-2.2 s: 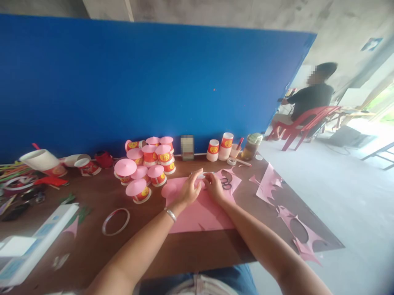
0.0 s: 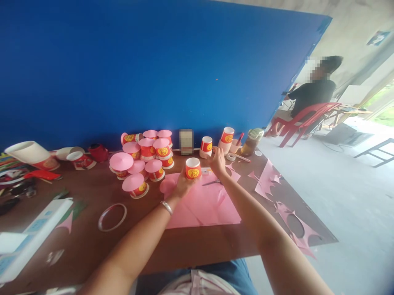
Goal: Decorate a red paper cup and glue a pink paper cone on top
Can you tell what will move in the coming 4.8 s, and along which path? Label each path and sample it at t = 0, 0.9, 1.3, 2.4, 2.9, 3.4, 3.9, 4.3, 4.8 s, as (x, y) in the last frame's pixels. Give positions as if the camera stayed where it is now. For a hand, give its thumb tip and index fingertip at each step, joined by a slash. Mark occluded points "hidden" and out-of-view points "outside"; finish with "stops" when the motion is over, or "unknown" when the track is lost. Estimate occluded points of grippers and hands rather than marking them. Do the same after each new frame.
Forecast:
red paper cup with gold emblem: hidden (191, 167) (193, 168) (185, 182) (165, 176) (173, 180) (191, 188) (189, 185) (186, 182)
right hand: (207, 155)/(207, 148) (202, 165)/(197, 163) (196, 183)/(197, 169) (191, 194)/(191, 178) (185, 214)/(177, 213) (178, 230)/(174, 234) (208, 176)/(205, 176) (208, 176)/(205, 171) (207, 175)/(205, 175)

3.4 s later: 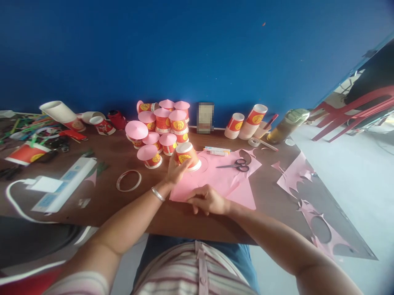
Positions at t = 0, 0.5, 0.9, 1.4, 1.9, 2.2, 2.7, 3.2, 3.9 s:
red paper cup with gold emblem: (187, 156) (205, 167) (202, 164) (199, 160) (202, 162) stops
left hand: (193, 157)/(190, 149) (210, 175)/(209, 160) (206, 172)/(204, 157) (203, 166)/(201, 154) (205, 171)/(204, 154) (201, 168)/(198, 148) (190, 155)/(188, 164) stops
right hand: (187, 205)/(182, 207) (224, 158)/(220, 158) (223, 158)/(220, 153) (222, 157)/(220, 156) (223, 156)/(220, 154) (225, 155)/(222, 151) stops

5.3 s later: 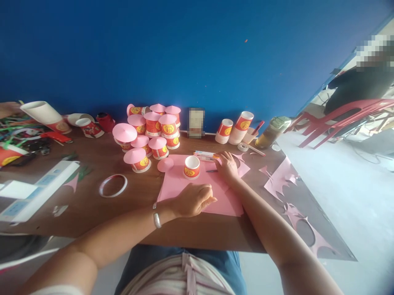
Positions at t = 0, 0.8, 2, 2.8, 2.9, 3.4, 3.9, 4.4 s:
white marker pen with green end: (204, 152) (204, 152) (204, 152) (210, 142) (208, 144) (195, 158) (198, 158) (216, 146)
left hand: (214, 197)/(206, 201) (328, 223)/(323, 220) (198, 172)/(189, 150) (185, 160)/(187, 150) (180, 155)/(185, 150) (187, 157)/(187, 153) (186, 155)/(184, 157) (171, 145)/(169, 153)
right hand: (216, 159)/(212, 156) (217, 158)/(213, 156) (217, 157)/(214, 153) (214, 148)/(212, 148) (210, 149)/(209, 150) (203, 161)/(202, 163) (207, 158)/(205, 159) (222, 148)/(223, 150)

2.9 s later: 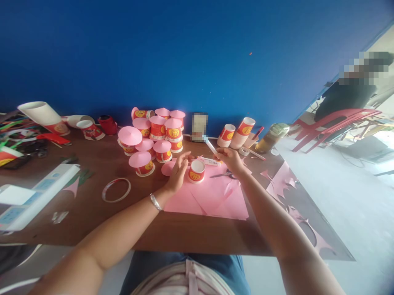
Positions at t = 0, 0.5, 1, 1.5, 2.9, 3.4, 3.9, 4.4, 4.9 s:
white marker pen with green end: (212, 148) (201, 162) (204, 162) (222, 151) (225, 161) (209, 169) (213, 175) (215, 187) (215, 192)
left hand: (187, 159)/(190, 154) (193, 161)/(193, 157) (192, 159)/(190, 161) (179, 149)/(175, 157) (200, 175)/(197, 163) (194, 162)/(200, 160) (190, 159)/(199, 162) (190, 161)/(196, 162) (190, 160)/(199, 163)
right hand: (215, 154)/(213, 155) (209, 165)/(207, 167) (213, 162)/(210, 163) (228, 152)/(228, 155) (231, 148)/(227, 158) (221, 158)/(211, 167) (212, 168)/(214, 173) (203, 182)/(207, 184) (205, 184)/(205, 189)

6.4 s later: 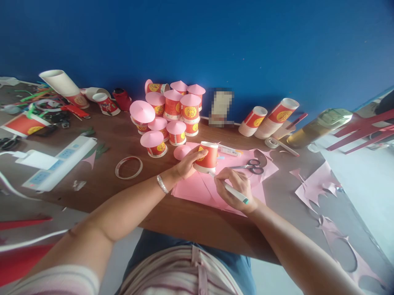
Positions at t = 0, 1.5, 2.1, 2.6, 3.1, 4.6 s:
right hand: (220, 177)/(219, 184) (223, 174)/(221, 180) (215, 179)/(212, 178) (216, 177)/(219, 181) (215, 178)/(217, 181) (219, 179)/(213, 179)

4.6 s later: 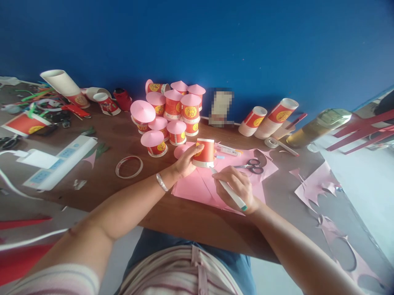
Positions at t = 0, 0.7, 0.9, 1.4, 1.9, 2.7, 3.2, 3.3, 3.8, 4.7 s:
white marker pen with green end: (230, 191) (245, 179) (241, 175) (235, 183) (231, 186) stops
right hand: (219, 178)/(213, 178) (229, 169)/(226, 169) (225, 169)/(225, 167) (221, 172)/(218, 172) (219, 174)/(217, 176) stops

